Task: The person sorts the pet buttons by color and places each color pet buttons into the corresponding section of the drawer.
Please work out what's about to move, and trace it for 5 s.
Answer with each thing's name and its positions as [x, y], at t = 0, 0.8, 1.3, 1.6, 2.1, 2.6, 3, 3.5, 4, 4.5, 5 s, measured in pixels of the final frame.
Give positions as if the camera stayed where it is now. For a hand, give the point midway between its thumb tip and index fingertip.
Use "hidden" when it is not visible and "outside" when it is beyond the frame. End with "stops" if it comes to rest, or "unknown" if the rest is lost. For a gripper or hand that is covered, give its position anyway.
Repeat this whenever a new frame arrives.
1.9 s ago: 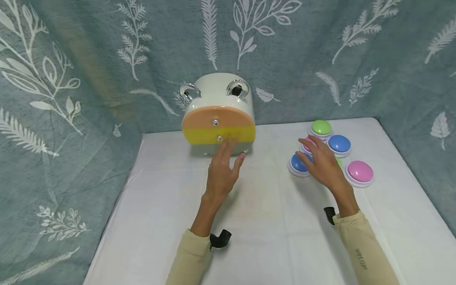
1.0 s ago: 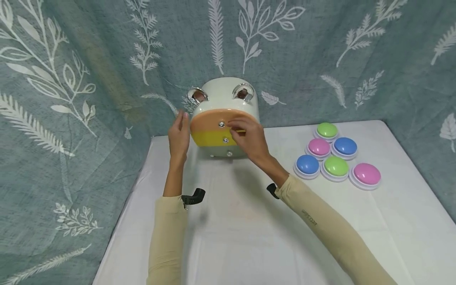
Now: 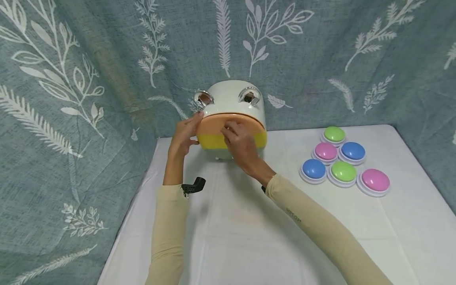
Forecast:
orange drawer: [224, 124] [227, 139] stops
green pet button: [334, 135] [334, 135] [334, 135] [334, 135] [334, 135] [330, 134] [330, 133] [324, 123] [288, 118] [227, 121] [211, 126]
right hand: [213, 132] [211, 153] [221, 145] [276, 117] [314, 122] [315, 133] [315, 133] [308, 124] [272, 116] [213, 120] [200, 131]

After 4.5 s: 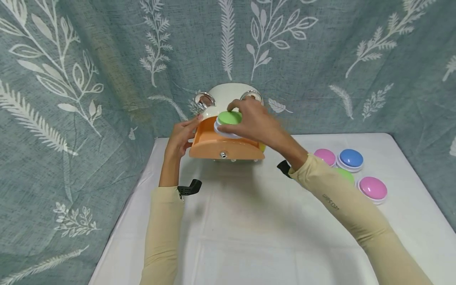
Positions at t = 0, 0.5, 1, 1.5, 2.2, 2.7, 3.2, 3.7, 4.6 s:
green pet button: [229, 123] [211, 127] [207, 135] [216, 135] stops
green pet button: [344, 177] [344, 177] [344, 177] [344, 177] [344, 177] [342, 177] [341, 177] [334, 160] [253, 129]
right hand: [215, 122] [201, 132] [199, 141] [213, 123] [303, 149] [324, 174] [322, 175] [317, 159] [240, 127]

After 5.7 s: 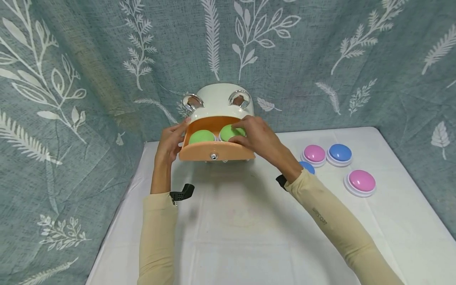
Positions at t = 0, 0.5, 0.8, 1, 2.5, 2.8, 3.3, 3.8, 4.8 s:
orange drawer: [217, 146] [217, 147] [217, 144] [219, 137] [221, 126] stops
yellow drawer: [254, 142] [254, 142] [254, 142] [254, 142] [222, 144] [222, 144] [223, 146] [223, 156] [222, 159]
right hand: [222, 134] [209, 153] [202, 155] [204, 147] [213, 147] [210, 147] [211, 151] [211, 166] [216, 163]

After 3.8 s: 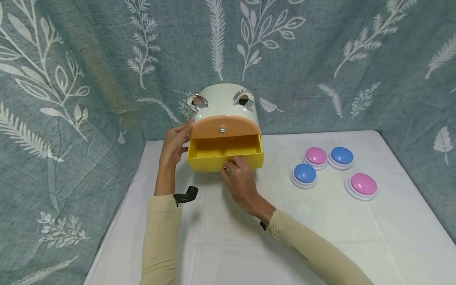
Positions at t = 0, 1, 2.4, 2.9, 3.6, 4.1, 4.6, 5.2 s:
pink pet button: [316, 157] [316, 157] [313, 156] [313, 155] [300, 136] [256, 138] [213, 145] [204, 154]
right hand: [213, 166] [219, 163] [296, 154] [296, 154] [285, 134] [243, 137] [202, 143] [192, 154]

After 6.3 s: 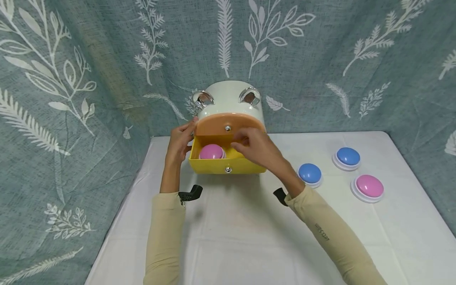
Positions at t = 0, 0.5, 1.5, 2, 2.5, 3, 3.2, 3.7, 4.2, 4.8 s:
pink pet button: [368, 188] [368, 188] [366, 183] [364, 186] [341, 156] [290, 137] [272, 134] [246, 141] [245, 150] [248, 152]
right hand: [223, 144] [289, 145] [349, 181] [348, 182] [326, 154] [275, 136] [258, 134] [232, 143] [233, 149] [232, 151]

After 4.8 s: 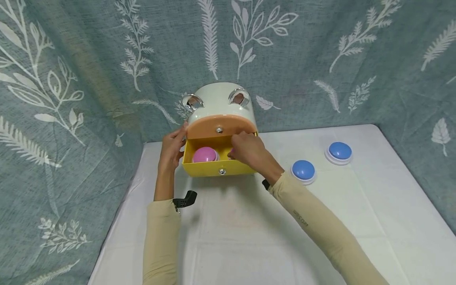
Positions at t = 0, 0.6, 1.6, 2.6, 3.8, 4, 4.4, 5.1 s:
yellow drawer: [222, 161] [222, 161] [221, 144] stops
gray-green drawer: hidden hidden [217, 158] [222, 156] [222, 157] [221, 157] [223, 161] [225, 173]
right hand: [224, 153] [214, 170] [212, 147] [215, 160] [215, 159] [215, 160] [215, 168] [217, 187]

